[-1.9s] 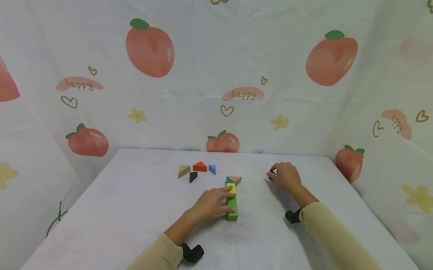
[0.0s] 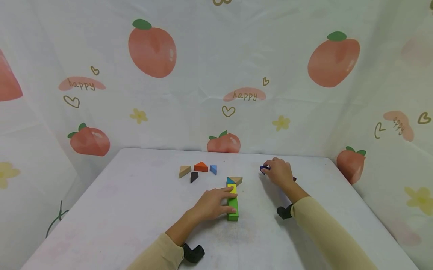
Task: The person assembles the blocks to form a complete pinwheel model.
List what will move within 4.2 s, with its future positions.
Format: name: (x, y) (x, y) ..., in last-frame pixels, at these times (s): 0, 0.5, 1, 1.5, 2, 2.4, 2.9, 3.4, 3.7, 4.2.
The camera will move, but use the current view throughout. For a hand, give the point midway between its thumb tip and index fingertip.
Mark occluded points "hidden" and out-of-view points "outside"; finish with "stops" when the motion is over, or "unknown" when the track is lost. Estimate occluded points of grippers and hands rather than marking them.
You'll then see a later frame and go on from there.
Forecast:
dark blue triangular block: (265, 168) (258, 167) (250, 168) (241, 169) (235, 172) (233, 172) (232, 173) stops
right hand: (262, 170) (255, 169) (248, 168) (239, 169) (233, 171) (232, 170) (232, 171) stops

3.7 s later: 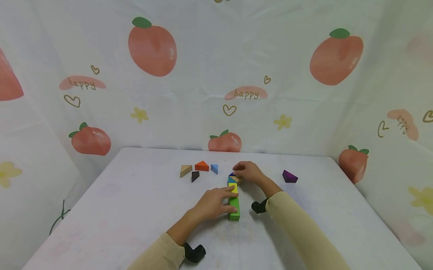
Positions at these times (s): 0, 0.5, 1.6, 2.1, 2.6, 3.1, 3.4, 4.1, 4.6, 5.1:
purple triangular block: (290, 177) (290, 177) (290, 177) (290, 177) (289, 176) (288, 176) (290, 176) (289, 175) (286, 170) (277, 166)
right hand: (232, 173) (231, 173) (247, 163) (266, 163) (281, 167) (287, 173) (287, 177) (287, 177) (283, 173) (275, 168)

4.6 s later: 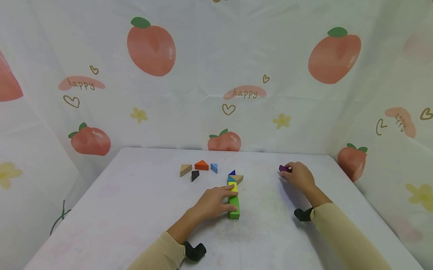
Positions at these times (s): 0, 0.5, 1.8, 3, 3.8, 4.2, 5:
purple triangular block: (286, 169) (277, 165) (257, 163) (244, 164) (239, 166) stops
right hand: (282, 172) (274, 167) (257, 163) (244, 165) (239, 167) (237, 167) (239, 163)

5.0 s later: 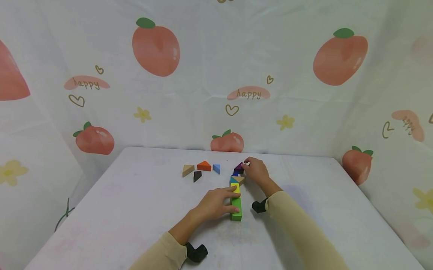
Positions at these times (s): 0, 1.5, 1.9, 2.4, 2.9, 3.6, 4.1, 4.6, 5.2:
right hand: (242, 165) (232, 168) (232, 169) (232, 169) (237, 168) (246, 179) (242, 188) (238, 193) (235, 199)

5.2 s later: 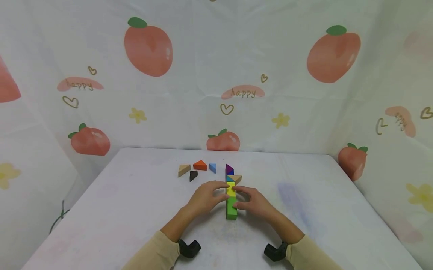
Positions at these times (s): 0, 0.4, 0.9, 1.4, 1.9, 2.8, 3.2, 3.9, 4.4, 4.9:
light blue triangular block: (212, 167) (212, 167) (212, 167) (212, 167) (214, 168) (217, 171) (221, 172) stops
left hand: (227, 193) (225, 190) (219, 178) (219, 170) (215, 170) (216, 171) stops

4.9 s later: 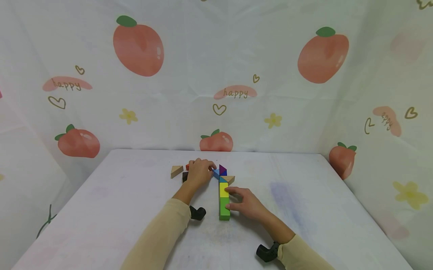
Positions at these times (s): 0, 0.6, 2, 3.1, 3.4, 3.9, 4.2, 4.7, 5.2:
red triangular block: (187, 167) hidden (196, 167) (199, 163) (201, 165) (207, 172) (209, 175) (210, 175) (212, 175)
left hand: (213, 171) (210, 168) (195, 167) (199, 163) (201, 165) (207, 172) stops

